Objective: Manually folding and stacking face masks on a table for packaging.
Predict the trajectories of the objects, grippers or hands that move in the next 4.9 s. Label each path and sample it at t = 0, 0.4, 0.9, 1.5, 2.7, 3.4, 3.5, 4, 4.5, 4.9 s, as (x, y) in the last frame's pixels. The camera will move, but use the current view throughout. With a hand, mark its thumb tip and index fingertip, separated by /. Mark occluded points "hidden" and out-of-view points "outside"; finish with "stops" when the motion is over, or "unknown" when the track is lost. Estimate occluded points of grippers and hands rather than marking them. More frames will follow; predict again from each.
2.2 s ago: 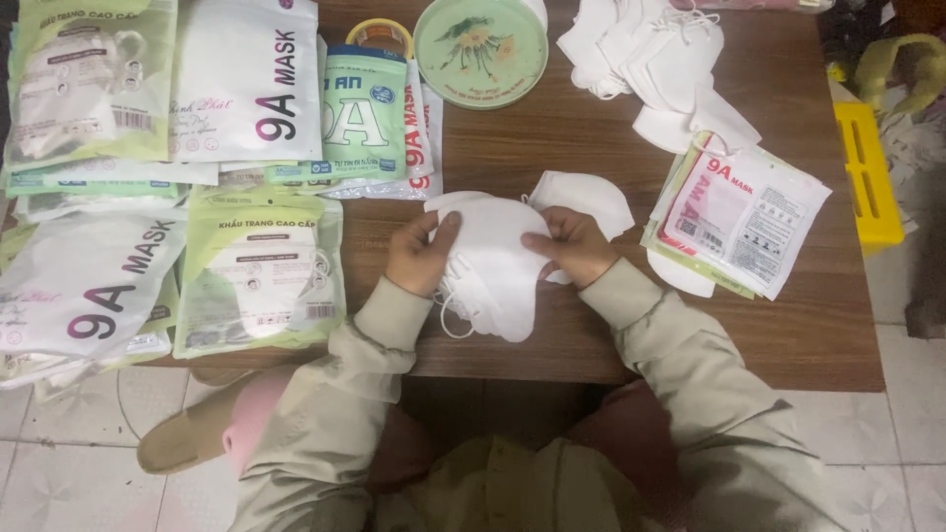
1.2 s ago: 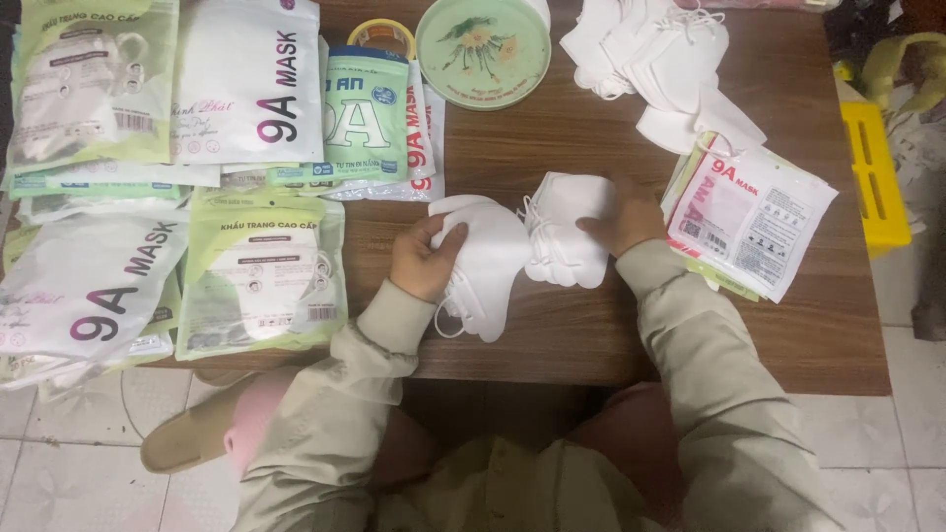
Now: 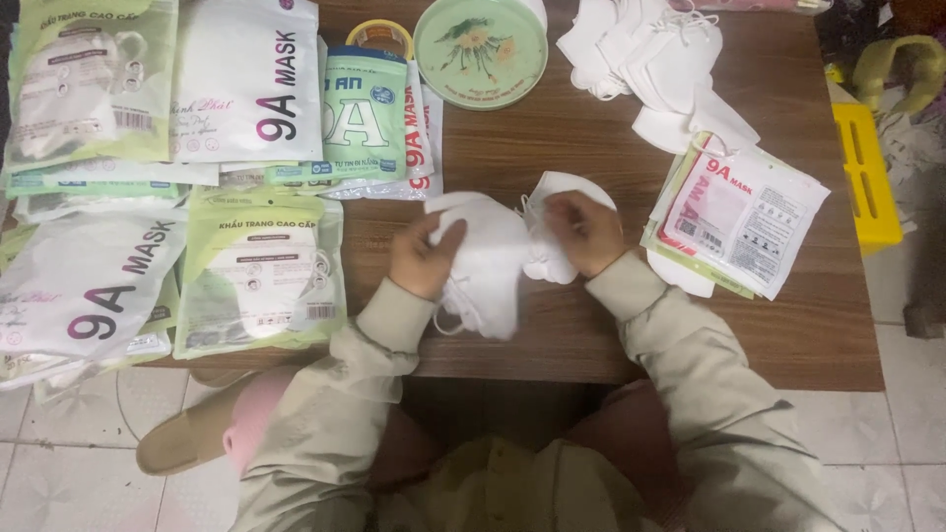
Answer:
thick stack of white folded masks: (479, 263) (478, 256) (484, 258) (491, 268) (496, 278) (506, 249) (515, 238) (489, 249) (475, 256) (472, 258)
small stack of white folded masks: (562, 226) (559, 224) (571, 221) (617, 95) stops
left hand: (476, 221)/(471, 215) (451, 207)/(451, 202) (456, 213)/(455, 209) (468, 226)/(461, 220) (496, 263)/(488, 256) (496, 235)/(476, 200) (486, 215)/(444, 179) (475, 202)/(473, 220) (467, 197)/(491, 204) (471, 202)/(495, 208)
right hand: (546, 213)/(545, 200) (560, 225)/(592, 185) (567, 222)/(586, 185) (522, 285)/(530, 226) (511, 282)/(496, 255) (529, 247)/(534, 218) (534, 241)/(544, 215) (503, 252)/(504, 231) (521, 239)/(511, 213) (520, 243)/(510, 230)

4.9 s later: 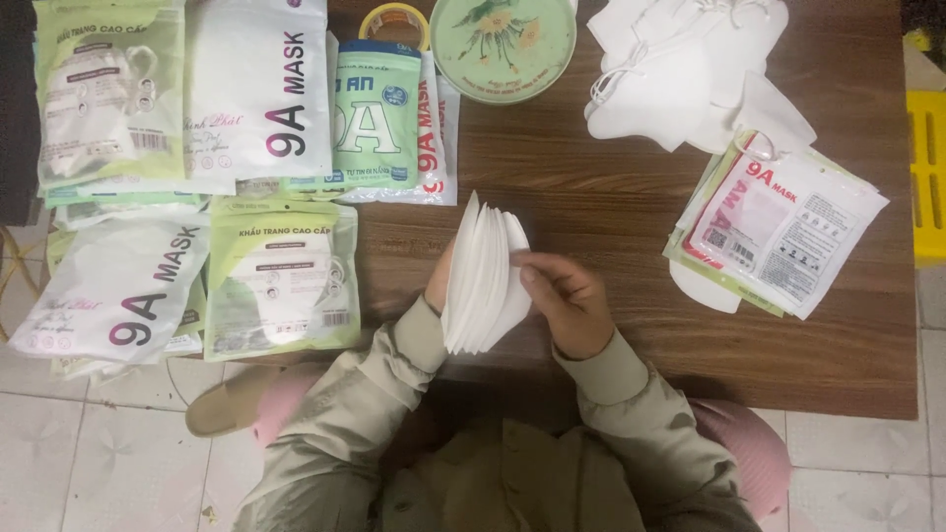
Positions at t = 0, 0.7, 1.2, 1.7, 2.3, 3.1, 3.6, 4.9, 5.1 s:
right hand: (531, 270)/(521, 255) (521, 288)/(518, 243) (524, 280)/(515, 259) (531, 281)/(524, 254) (528, 286)/(522, 260) (521, 281)/(524, 231) (521, 281)/(523, 237) (521, 283)/(526, 238) (529, 275)/(521, 254)

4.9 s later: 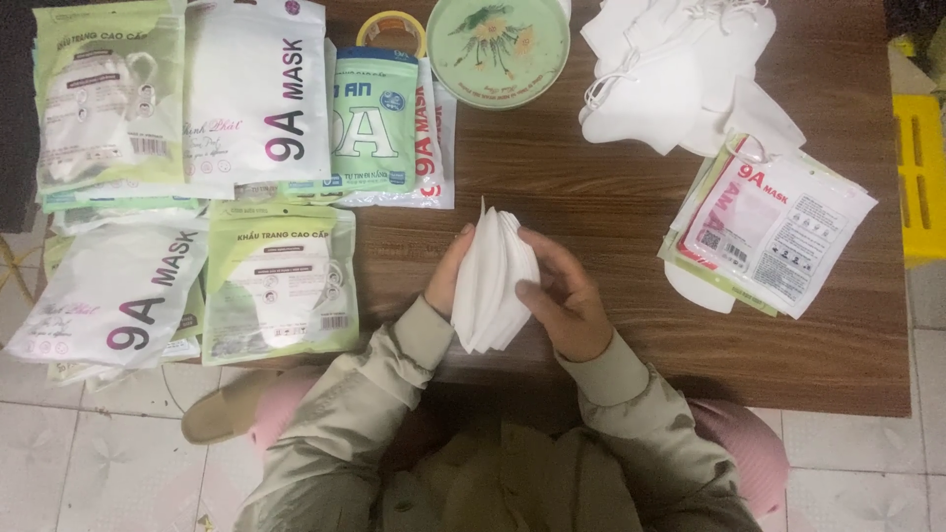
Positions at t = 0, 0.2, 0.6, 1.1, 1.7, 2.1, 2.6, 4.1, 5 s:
thick stack of white folded masks: (492, 279) (493, 280) (496, 282) (498, 283) (501, 283) (505, 282) (546, 251) (487, 272) (513, 274)
single white folded mask: hidden hidden hidden hidden hidden hidden hidden (563, 277) (641, 178)
left hand: (480, 221)/(509, 225) (480, 224)/(510, 228) (480, 228)/(507, 232) (484, 224)/(510, 228) (490, 223)/(512, 237) (489, 227)/(519, 236) (487, 237)/(458, 211) (484, 242)/(480, 228) (514, 281)/(509, 254)
right hand: (519, 284)/(524, 241) (526, 277)/(519, 257) (530, 274)/(524, 256) (522, 277)/(526, 239) (520, 280)/(529, 232) (527, 278)/(530, 248) (595, 245)/(604, 206) (573, 271)/(588, 253) (514, 292)/(535, 238)

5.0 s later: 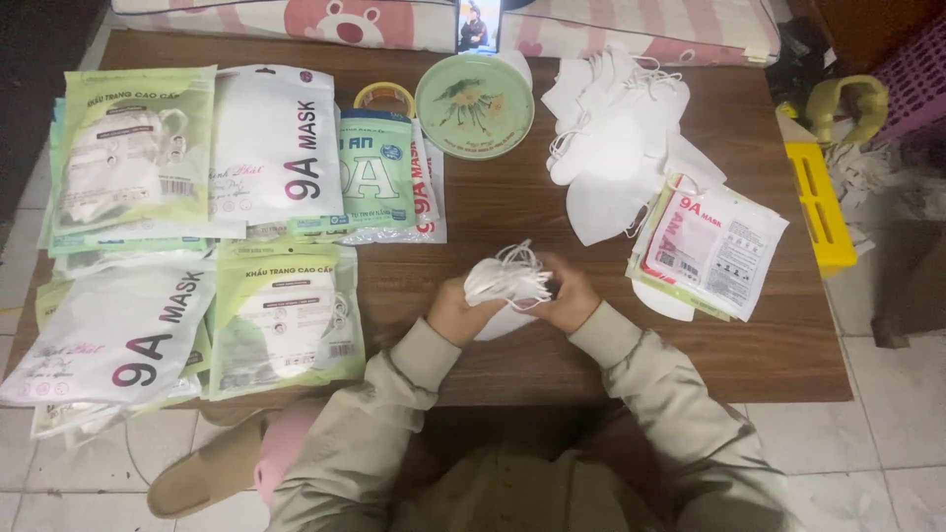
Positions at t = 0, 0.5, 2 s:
thick stack of white folded masks: (506, 290) (508, 307) (546, 246)
left hand: (509, 292)/(501, 272) (503, 308)/(499, 290) (489, 302)/(483, 287)
right hand: (507, 307)/(521, 258) (503, 297)/(516, 274) (569, 254)/(584, 242)

